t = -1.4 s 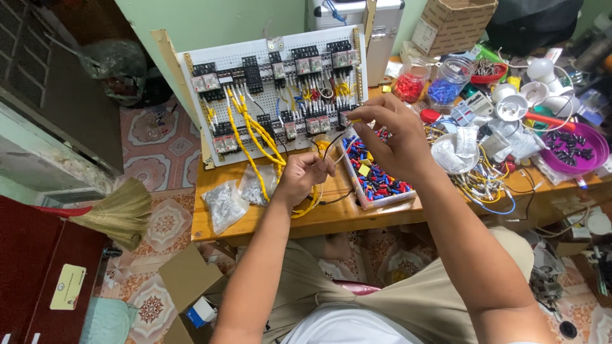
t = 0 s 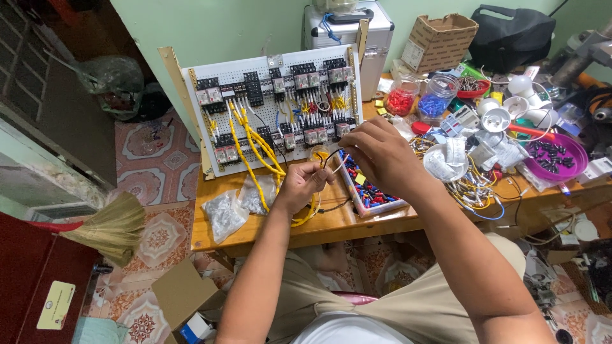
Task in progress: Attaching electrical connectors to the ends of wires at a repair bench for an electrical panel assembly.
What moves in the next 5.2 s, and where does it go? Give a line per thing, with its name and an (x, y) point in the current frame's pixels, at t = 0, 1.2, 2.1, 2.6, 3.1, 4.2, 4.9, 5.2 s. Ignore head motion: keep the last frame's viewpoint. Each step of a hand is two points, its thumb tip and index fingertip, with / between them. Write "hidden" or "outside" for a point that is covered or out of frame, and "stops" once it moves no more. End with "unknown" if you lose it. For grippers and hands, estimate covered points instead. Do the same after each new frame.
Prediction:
right hand: (347, 149)/(342, 145) (335, 165)/(341, 165) (380, 140)/(381, 124) (374, 205)/(366, 206) (371, 209)/(368, 211) (369, 147)/(363, 140) (349, 161)/(343, 156) (367, 147)/(356, 146)

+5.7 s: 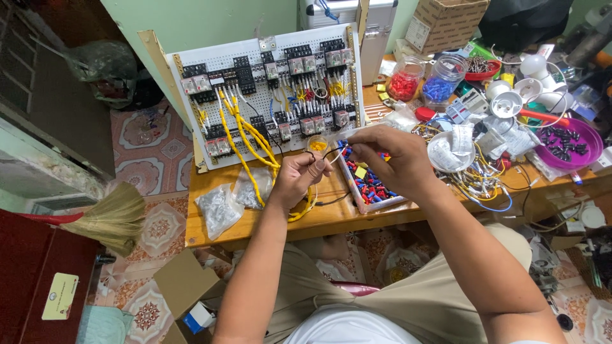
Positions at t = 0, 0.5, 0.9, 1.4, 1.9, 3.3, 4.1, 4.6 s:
left hand: (327, 160)/(332, 173) (331, 164)/(336, 175) (330, 163)/(336, 175) (325, 160)/(332, 168) (322, 155)/(331, 165) (323, 154)/(331, 163) stops
right hand: (359, 144)/(351, 141) (353, 146)/(348, 141) (339, 160)/(335, 157) (334, 163)/(331, 165) (370, 154)/(369, 146) (360, 188)/(359, 185) (385, 165)/(385, 169) (343, 172)/(340, 169)

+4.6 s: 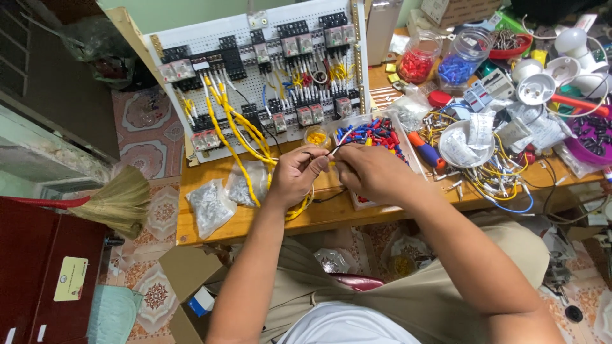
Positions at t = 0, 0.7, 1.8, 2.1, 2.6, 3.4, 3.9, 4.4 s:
black and white wires with yellow spiral wrap: (328, 155) (317, 147) (325, 155) (325, 155) (321, 154) (318, 159) (323, 156) (319, 146)
left hand: (327, 155)/(333, 155) (317, 150)/(328, 153) (326, 157)/(334, 171) (325, 157)/(334, 172) (325, 154)/(331, 173) (328, 163)/(337, 166) (323, 154)/(328, 168) (318, 147)/(326, 158)
right hand: (342, 168)/(339, 164) (333, 150)/(332, 148) (342, 135)/(337, 128) (339, 138)/(335, 133) (328, 156)/(325, 138) (322, 151)/(325, 145) (329, 143)/(326, 139) (366, 177)/(365, 187)

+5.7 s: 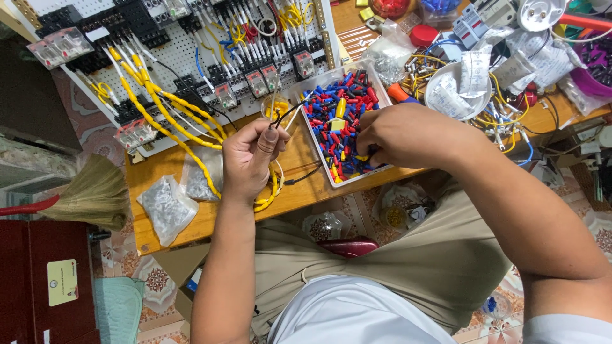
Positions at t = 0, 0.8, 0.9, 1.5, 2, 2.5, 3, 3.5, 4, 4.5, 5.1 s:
black and white wires with yellow spiral wrap: (276, 123) (276, 124) (276, 123) (275, 122) (273, 122) (282, 127) (283, 133) (283, 136) (283, 136) (277, 143) (282, 144)
small yellow connector sleeve: hidden hidden hidden hidden (371, 115) (378, 118) (336, 104) (324, 107) (327, 105) (291, 121) (283, 141)
left hand: (275, 126)/(288, 137) (276, 126)/(288, 135) (275, 125)/(288, 135) (272, 126)/(287, 135) (271, 124)/(286, 133) (277, 127)/(290, 136) (279, 134)/(288, 147) (282, 133)/(289, 149) (280, 137)/(285, 158) (279, 136)/(283, 157) (282, 140)/(287, 158)
right hand: (367, 161)/(371, 153) (358, 158)/(358, 152) (361, 156)/(361, 150) (357, 155)/(350, 155) (377, 118)/(372, 113) (387, 115)/(373, 113) (342, 102)/(333, 94) (329, 109)/(325, 99) (340, 101)/(332, 98) (309, 117)/(297, 112) (308, 134)/(303, 110)

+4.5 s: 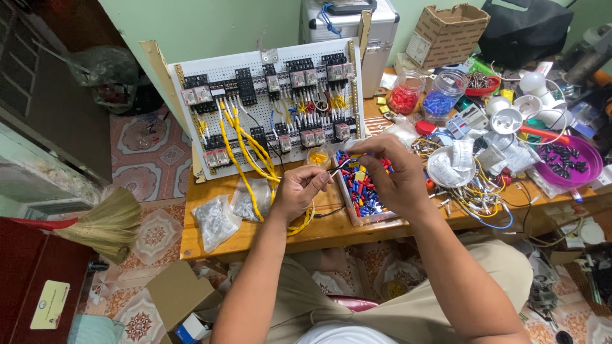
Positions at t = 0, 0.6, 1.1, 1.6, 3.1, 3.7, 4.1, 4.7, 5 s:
black and white wires with yellow spiral wrap: (331, 172) (332, 175) (333, 176) (337, 179) (325, 182) (330, 191) (325, 193) stops
small yellow connector sleeve: (348, 155) (330, 175) (334, 176) hidden hidden hidden hidden hidden hidden
left hand: (329, 170)/(328, 187) (330, 174)/(331, 188) (335, 177)/(338, 182) (325, 170)/(342, 177) (335, 187)/(344, 197) (332, 191)/(324, 196) (313, 185)/(331, 193) (333, 191)/(339, 198) (334, 200)/(324, 206)
right hand: (360, 154)/(353, 150) (354, 168)/(353, 152) (355, 171)/(348, 161) (358, 171)/(357, 172) (372, 155)/(368, 165) (398, 171)/(397, 171) (388, 173)/(385, 171) (365, 151)/(362, 153) (372, 159)/(369, 161)

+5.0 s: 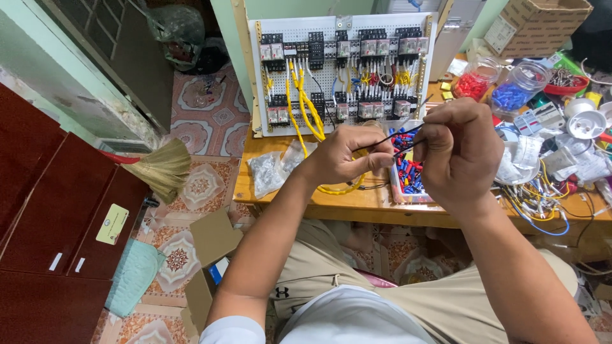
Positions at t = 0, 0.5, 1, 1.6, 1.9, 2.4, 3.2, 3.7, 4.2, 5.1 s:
black and white wires with yellow spiral wrap: (384, 148) (380, 142) (380, 139) (362, 140) (375, 146) (376, 137) (365, 145) (367, 146) (374, 150) (376, 152)
small dark connector sleeve: hidden hidden hidden hidden hidden hidden hidden hidden (421, 133) (399, 138)
left hand: (392, 158)/(378, 166) (368, 151)/(382, 154) (370, 138)/(377, 149) (355, 136)/(363, 133) (361, 156)/(379, 147) (383, 134)/(384, 155) (365, 140)/(368, 150) (367, 142)/(370, 152) (376, 151)/(377, 157) (377, 152)/(378, 159)
right hand: (441, 120)/(436, 123) (451, 120)/(449, 116) (455, 113)/(450, 112) (461, 140)/(457, 139) (435, 116)/(431, 122) (406, 111)/(402, 113) (441, 138)/(439, 133) (405, 181)/(403, 177) (429, 136)/(431, 124) (407, 139)/(411, 131)

